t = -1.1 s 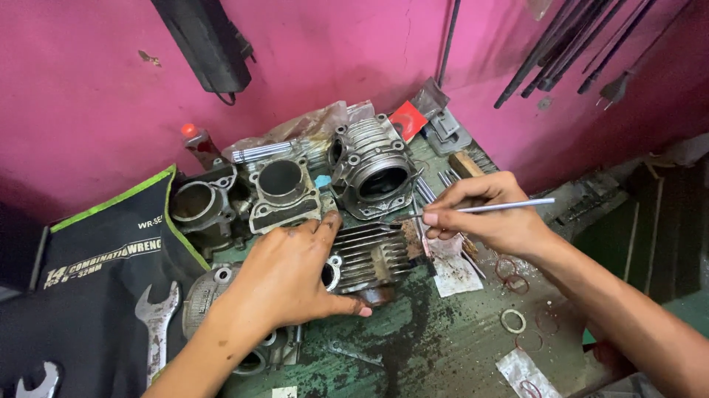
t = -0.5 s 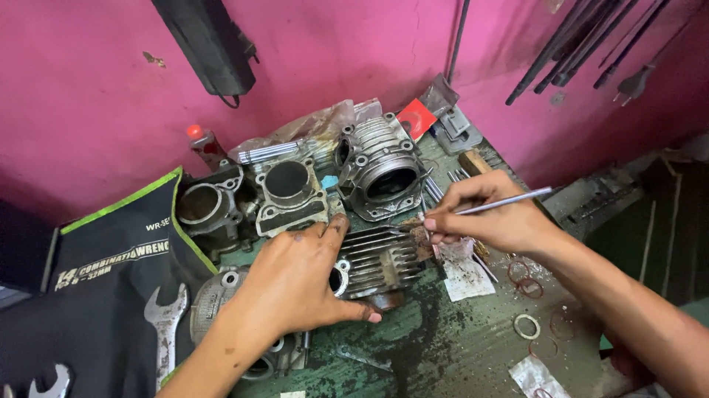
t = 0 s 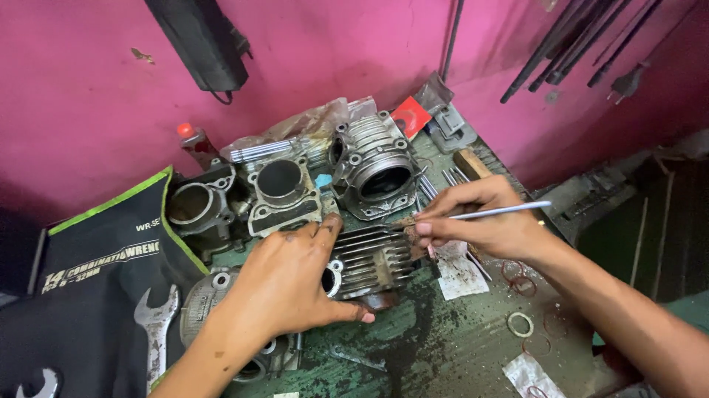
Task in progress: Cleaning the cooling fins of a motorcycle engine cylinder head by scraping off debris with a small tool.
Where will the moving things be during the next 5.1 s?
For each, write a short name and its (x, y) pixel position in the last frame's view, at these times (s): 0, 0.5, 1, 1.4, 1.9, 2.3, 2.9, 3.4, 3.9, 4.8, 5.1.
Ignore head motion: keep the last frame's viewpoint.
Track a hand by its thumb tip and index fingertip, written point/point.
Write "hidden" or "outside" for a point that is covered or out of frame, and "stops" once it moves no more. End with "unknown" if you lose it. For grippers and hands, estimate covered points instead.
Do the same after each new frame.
thin silver metal scraper tool: (474, 216) (481, 214) (472, 218) (470, 217) (493, 218) (485, 228) (492, 228) (486, 227) (484, 228) (486, 222) (487, 223)
right hand: (420, 231)/(419, 230) (429, 229)/(436, 229) (422, 236)/(419, 230) (424, 236)/(422, 231) (438, 234)/(438, 230) (431, 243)/(431, 237) (437, 242)/(440, 240) stops

